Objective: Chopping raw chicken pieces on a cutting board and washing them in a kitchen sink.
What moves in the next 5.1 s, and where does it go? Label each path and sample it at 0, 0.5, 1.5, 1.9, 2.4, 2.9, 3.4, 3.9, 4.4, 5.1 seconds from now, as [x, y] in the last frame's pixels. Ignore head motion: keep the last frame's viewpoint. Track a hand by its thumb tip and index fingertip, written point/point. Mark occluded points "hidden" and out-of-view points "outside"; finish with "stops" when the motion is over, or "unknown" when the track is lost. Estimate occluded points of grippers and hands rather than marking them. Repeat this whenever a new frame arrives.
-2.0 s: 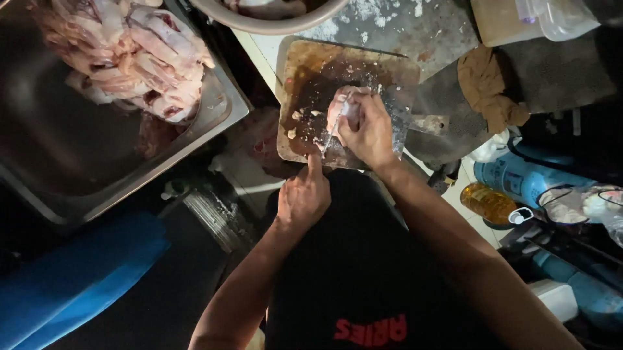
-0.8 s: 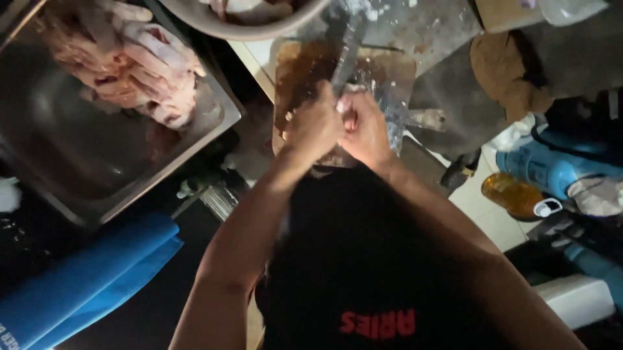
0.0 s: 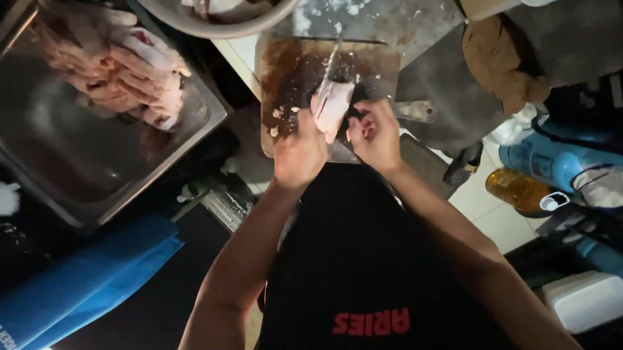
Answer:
steel cleaver with black handle: [329, 68] [331, 101] [302, 109] [323, 111] [331, 99] [355, 53] [343, 75] [263, 103] [179, 190] [143, 241]
raw chicken piece: [333, 107] [327, 109] [333, 100] [331, 97] [332, 95] [340, 97] [334, 102] [328, 85] [247, 98] [63, 112]
left hand: [317, 130]/[306, 114] [313, 149]/[309, 138] [297, 166]/[286, 145] [303, 165]/[299, 142] [311, 147]/[306, 127] [330, 109]/[323, 88] [320, 124]/[315, 97] [262, 153]/[256, 145] [202, 224]/[200, 227] [169, 267]/[167, 270]
right hand: [355, 116]/[357, 106] [339, 116]/[343, 98] [352, 105]/[357, 93] [324, 109]/[333, 99] [329, 110]/[338, 94] [335, 105]/[343, 94] [388, 111]/[393, 100] [316, 104]/[348, 90] [220, 113]/[215, 88] [145, 167]/[146, 158]

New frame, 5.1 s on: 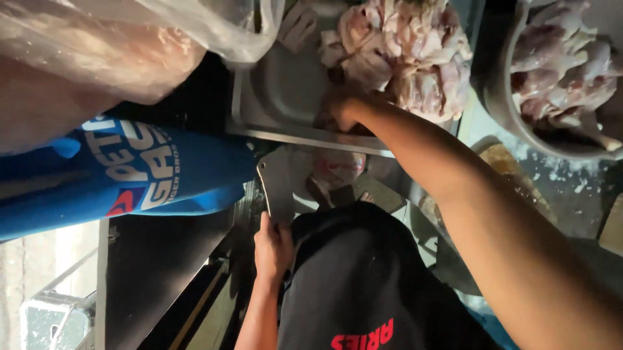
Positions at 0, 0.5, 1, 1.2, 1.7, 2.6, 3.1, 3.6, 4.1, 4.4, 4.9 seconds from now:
steel cleaver with black handle: [276, 183] [312, 161] [432, 178] [457, 194] [466, 201] [478, 198] [501, 221] [505, 212] [557, 197] [528, 205] [513, 221]
raw chicken piece: [333, 112] [405, 104] [509, 209] [511, 213] [497, 206] [509, 212] [503, 217] [503, 214] [520, 221] [513, 219] [514, 223]
left hand: [281, 224]/[275, 224] [307, 205]/[301, 205] [407, 214]/[397, 210] [426, 226]/[422, 224] [438, 237]/[427, 239] [445, 225]/[445, 211] [466, 240]/[471, 226] [470, 233]/[475, 219] [507, 223]/[517, 201] [484, 228]/[489, 213] [474, 242]/[480, 224]
right hand: [336, 132]/[334, 123] [420, 103]/[420, 101] [511, 227]/[515, 215] [530, 242]/[543, 232] [538, 191]/[544, 186] [504, 216]/[518, 205] [498, 222]/[513, 216] [498, 217]/[510, 214] [511, 226]/[530, 219] [508, 229]/[522, 226] [509, 229]/[528, 227]

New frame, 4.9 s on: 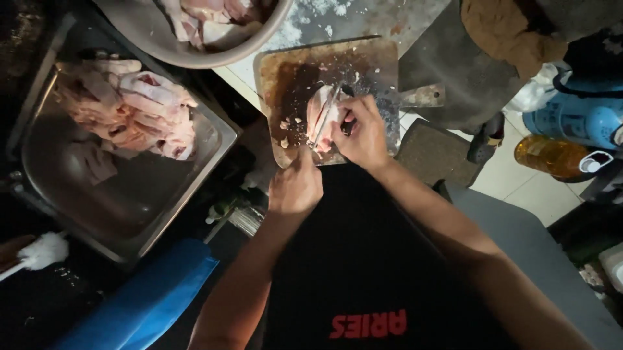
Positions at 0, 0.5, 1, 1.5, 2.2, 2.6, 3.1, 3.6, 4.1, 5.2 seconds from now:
steel cleaver with black handle: [326, 115] [334, 124] [335, 115] [342, 88] [342, 90] [265, 100] [202, 222] [169, 265] [154, 252] [109, 233]
raw chicken piece: [325, 117] [325, 118] [324, 116] [321, 110] [325, 112] [323, 114] [282, 115] [96, 150] [111, 150] [111, 150]
left hand: [313, 169]/[305, 150] [314, 170]/[309, 150] [317, 169]/[315, 155] [322, 140]/[321, 106] [326, 145]/[317, 125] [272, 157]/[259, 142] [234, 247]/[231, 245] [208, 280]/[208, 278] [191, 277]/[185, 268] [145, 268]/[135, 246]
right hand: [333, 122]/[339, 106] [331, 123]/[340, 109] [336, 124]/[341, 113] [331, 123]/[336, 105] [385, 113]/[388, 101] [328, 114]/[353, 107] [257, 121]/[263, 108] [33, 185]/[38, 185] [232, 135]/[232, 129] [339, 70]/[350, 72]

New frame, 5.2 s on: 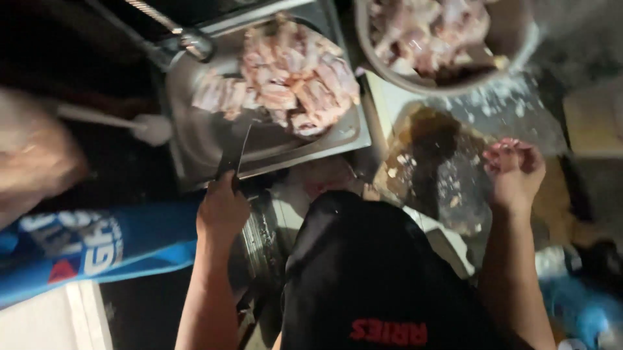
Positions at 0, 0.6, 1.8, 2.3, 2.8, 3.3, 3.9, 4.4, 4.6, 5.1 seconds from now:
steel cleaver with black handle: [237, 148] [226, 137] [209, 114] [220, 120] [205, 145] [191, 178] [204, 167] [195, 186] [195, 180] [208, 165]
raw chicken piece: [208, 92] [208, 92] [208, 92] [208, 92] [208, 92] [208, 92] [208, 92] [219, 105] [232, 89] [283, 41]
raw chicken piece: [237, 96] [237, 96] [237, 96] [237, 96] [237, 96] [229, 81] [244, 62] hidden hidden hidden
left hand: [237, 195]/[235, 172] [249, 159]/[240, 150] [244, 143]/[236, 127] [239, 150]/[221, 132] [210, 189]/[209, 179] [197, 234]/[198, 217] [207, 218]/[209, 200] [200, 237]/[202, 221] [197, 226]/[200, 211] [209, 210]/[211, 193]
right hand: [500, 144]/[511, 149] [417, 125]/[417, 124] [384, 140]/[387, 139] [395, 143]/[397, 142] [244, 118]/[246, 116] [200, 71]/[207, 71] [233, 64]/[238, 47] [214, 107]/[207, 101] [230, 106]/[220, 83] [265, 81]/[261, 43]

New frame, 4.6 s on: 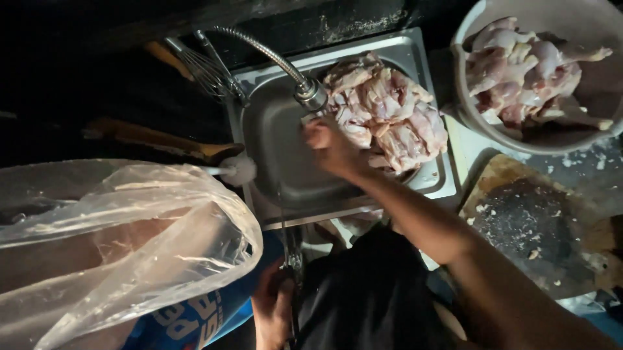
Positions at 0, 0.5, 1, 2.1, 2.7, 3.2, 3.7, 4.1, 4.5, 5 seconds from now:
steel cleaver with black handle: [284, 228] [302, 215] [289, 241] [285, 224] [278, 212] [287, 215] [289, 216] [318, 152] [317, 132] [316, 135]
raw chicken piece: [316, 129] [384, 88] hidden hidden hidden hidden hidden hidden hidden hidden
metal faucet lever: [242, 99] [242, 99] [240, 94] [252, 105] [245, 104] [243, 114] stops
left hand: [289, 281]/[284, 260] [304, 265]/[300, 243] [294, 278]/[289, 258] [289, 270]/[283, 248] [284, 262]/[278, 241] [291, 257]/[287, 236] [295, 257]/[290, 236] [333, 200]/[318, 178] [332, 168]/[321, 170] [333, 174]/[315, 172]
right hand: [314, 147]/[308, 125] [361, 128]/[361, 89] [250, 115]/[248, 92] [290, 120]/[294, 125] [260, 127]/[251, 101] [330, 104]/[323, 98] [325, 113]/[320, 99] [356, 121]/[345, 123] [330, 156]/[324, 145] [329, 161]/[316, 133]

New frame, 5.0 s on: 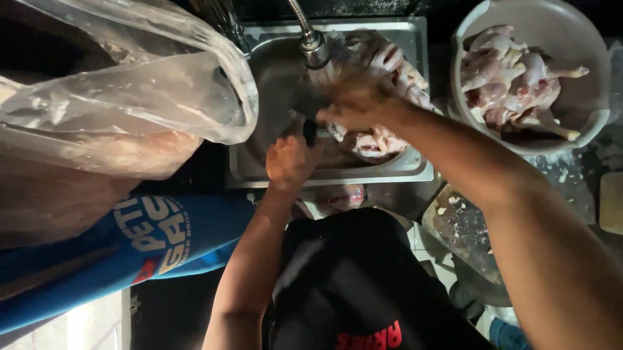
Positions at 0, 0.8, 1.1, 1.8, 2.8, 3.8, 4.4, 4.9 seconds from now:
steel cleaver with black handle: [311, 95] [324, 92] [323, 96] [316, 106] [323, 90] [419, 35] hidden hidden
left hand: [322, 135]/[304, 134] [306, 131]/[325, 140] [306, 124]/[322, 141] [299, 128]/[310, 149] [306, 119]/[320, 134] [417, 50]/[404, 31] outside [315, 89]/[317, 86]
right hand: [321, 119]/[312, 88] [337, 136]/[331, 113] [332, 121]/[320, 89] [319, 72]/[309, 84] [338, 126]/[333, 105] [382, 167]/[382, 168] [383, 170]/[385, 167] [362, 145]/[359, 150]

